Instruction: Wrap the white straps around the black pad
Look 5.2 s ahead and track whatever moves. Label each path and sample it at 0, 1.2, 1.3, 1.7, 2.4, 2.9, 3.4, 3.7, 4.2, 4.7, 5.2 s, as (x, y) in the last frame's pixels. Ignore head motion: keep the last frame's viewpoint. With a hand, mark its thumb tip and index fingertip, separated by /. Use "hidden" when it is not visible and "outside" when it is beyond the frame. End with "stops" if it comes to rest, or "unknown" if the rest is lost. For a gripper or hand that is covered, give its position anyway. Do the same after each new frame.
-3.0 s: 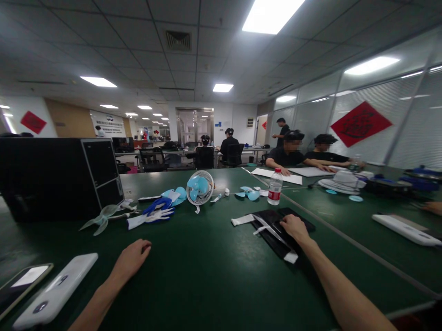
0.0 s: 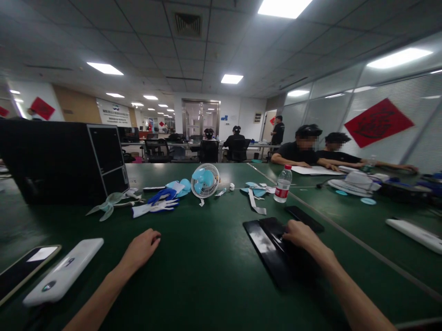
glossy black pad: (278, 249) (203, 259) stops
strip with white straps: (253, 200) (251, 197) (251, 197) (261, 194) (203, 221) (204, 248) (203, 264) stops
left hand: (159, 240)/(160, 237) (179, 255)/(177, 233) (179, 255)/(177, 234) (179, 255)/(177, 234) (170, 224)/(174, 219) (178, 251)/(175, 261) (177, 267)/(173, 275) (177, 268)/(173, 273) (182, 270)/(196, 271) (185, 268)/(195, 274) (190, 268)/(198, 270)
right hand: (285, 236)/(286, 235) (252, 208)/(256, 205) (254, 206)/(256, 206) (267, 201)/(266, 203) (231, 224)/(228, 229) (231, 245)/(234, 250) (229, 260)/(229, 262) (228, 261)/(229, 259) (227, 262)/(228, 261) (206, 295)/(192, 275) (210, 317)/(194, 291)

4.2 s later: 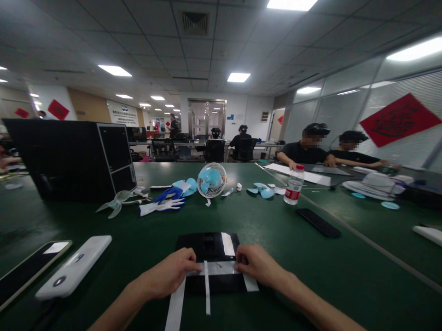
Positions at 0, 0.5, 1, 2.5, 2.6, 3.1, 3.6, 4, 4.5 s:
glossy black pad: (209, 260) (209, 260) (209, 260) (209, 260) (209, 260) (209, 262) (207, 261) (252, 235) (297, 235)
strip with white straps: (211, 268) (209, 266) (211, 268) (213, 269) (213, 269) (212, 269) (211, 268) (247, 235) (290, 234)
left hand: (189, 273)/(204, 274) (193, 271)/(203, 278) (197, 271)/(206, 274) (191, 275)/(199, 279) (190, 275)/(197, 280) (188, 262)/(189, 265) (166, 236)/(165, 238) (166, 238)/(165, 239) (168, 240)/(167, 240)
right hand: (237, 266)/(237, 265) (215, 302)/(200, 279) (220, 326)/(203, 296) unknown

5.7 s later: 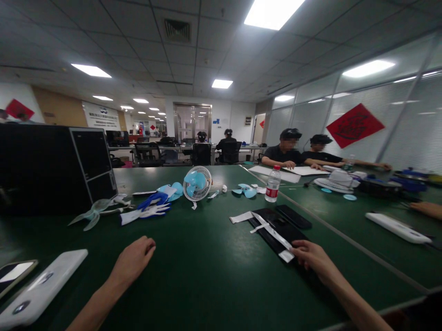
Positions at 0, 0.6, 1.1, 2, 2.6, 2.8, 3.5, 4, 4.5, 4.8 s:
glossy black pad: (278, 231) (278, 231) (278, 231) (272, 237) (197, 259) (194, 259) stops
strip with white straps: (270, 230) (259, 199) (239, 193) (237, 197) (237, 197) (237, 197) (239, 194) (239, 187) (215, 202) (194, 218)
left hand: (154, 249)/(155, 249) (154, 247)/(155, 248) (152, 247)/(153, 248) (156, 251)/(156, 250) (173, 256)/(172, 238) (181, 259)/(179, 236) (181, 259)/(178, 235) (181, 258)/(177, 235) (168, 228)/(166, 218) (164, 219)/(167, 212)
right hand: (289, 247)/(289, 244) (274, 213)/(273, 211) (246, 200)/(244, 201) (281, 228)/(281, 229) (201, 243)/(198, 240) (200, 236)/(199, 230) (245, 201)/(245, 203) (249, 199)/(249, 204) (234, 216)/(237, 223) (222, 231)/(223, 238)

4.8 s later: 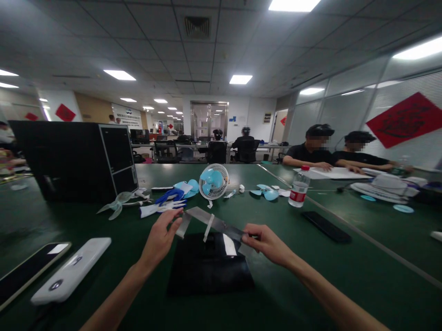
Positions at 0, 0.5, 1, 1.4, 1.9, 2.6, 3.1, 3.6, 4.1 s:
strip with white straps: (215, 222) (210, 232) (212, 268) stops
left hand: (181, 218)/(184, 210) (181, 225)/(181, 229) (186, 265)/(183, 272) (184, 268)/(182, 272) (188, 272)/(205, 274) (191, 270)/(205, 275) (190, 271)/(206, 273) (193, 271)/(204, 275) (190, 272)/(195, 274)
right hand: (243, 237)/(244, 245) (240, 241)/(238, 243) (240, 265)/(240, 268) (238, 266)/(238, 263) (236, 269)/(234, 269) (218, 329)/(203, 298) (214, 324)/(202, 289) (216, 305)/(206, 274) (244, 289)/(232, 272)

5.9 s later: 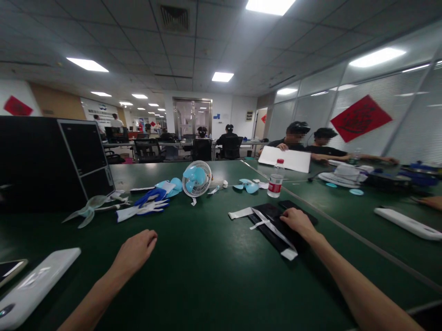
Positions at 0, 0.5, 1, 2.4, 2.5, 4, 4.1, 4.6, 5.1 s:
glossy black pad: (278, 227) (279, 227) (279, 227) (276, 228) (276, 229) (195, 262) stops
strip with white straps: (270, 226) (270, 226) (269, 225) (244, 192) (244, 192) (244, 192) (243, 191) (251, 189) (233, 189)
left hand: (155, 241)/(156, 240) (156, 243)/(158, 242) (158, 244)/(159, 243) (160, 246)/(162, 244) (160, 246)/(162, 244) (174, 258)/(172, 235) (174, 259)/(172, 236) (174, 257)/(173, 235) (169, 240)/(167, 224)
right hand: (281, 216)/(283, 220) (290, 234)/(296, 241) (290, 240)/(290, 241) (276, 213)/(280, 214) (278, 214)/(281, 215) (233, 204)/(236, 200) (240, 202)/(244, 198) (256, 195)/(255, 197) (251, 205)/(250, 210)

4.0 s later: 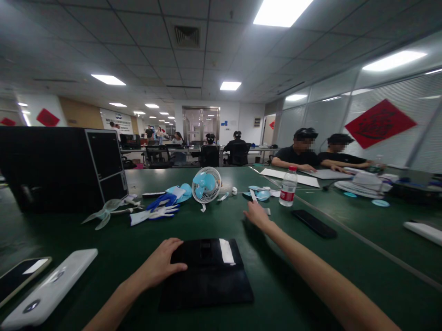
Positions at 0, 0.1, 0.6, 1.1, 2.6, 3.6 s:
strip with white straps: (253, 198) (254, 199) (262, 197) (245, 196) (208, 280) (207, 278)
left hand: (186, 266)/(183, 242) (186, 266)/(183, 242) (185, 265)/(184, 242) (180, 246)/(178, 229) (179, 282)/(175, 285) (183, 283)/(201, 284)
right hand: (244, 212)/(246, 208) (251, 210)/(255, 206) (267, 204)/(266, 206) (263, 214)/(263, 219) (239, 271)/(239, 276) (232, 276)/(227, 279)

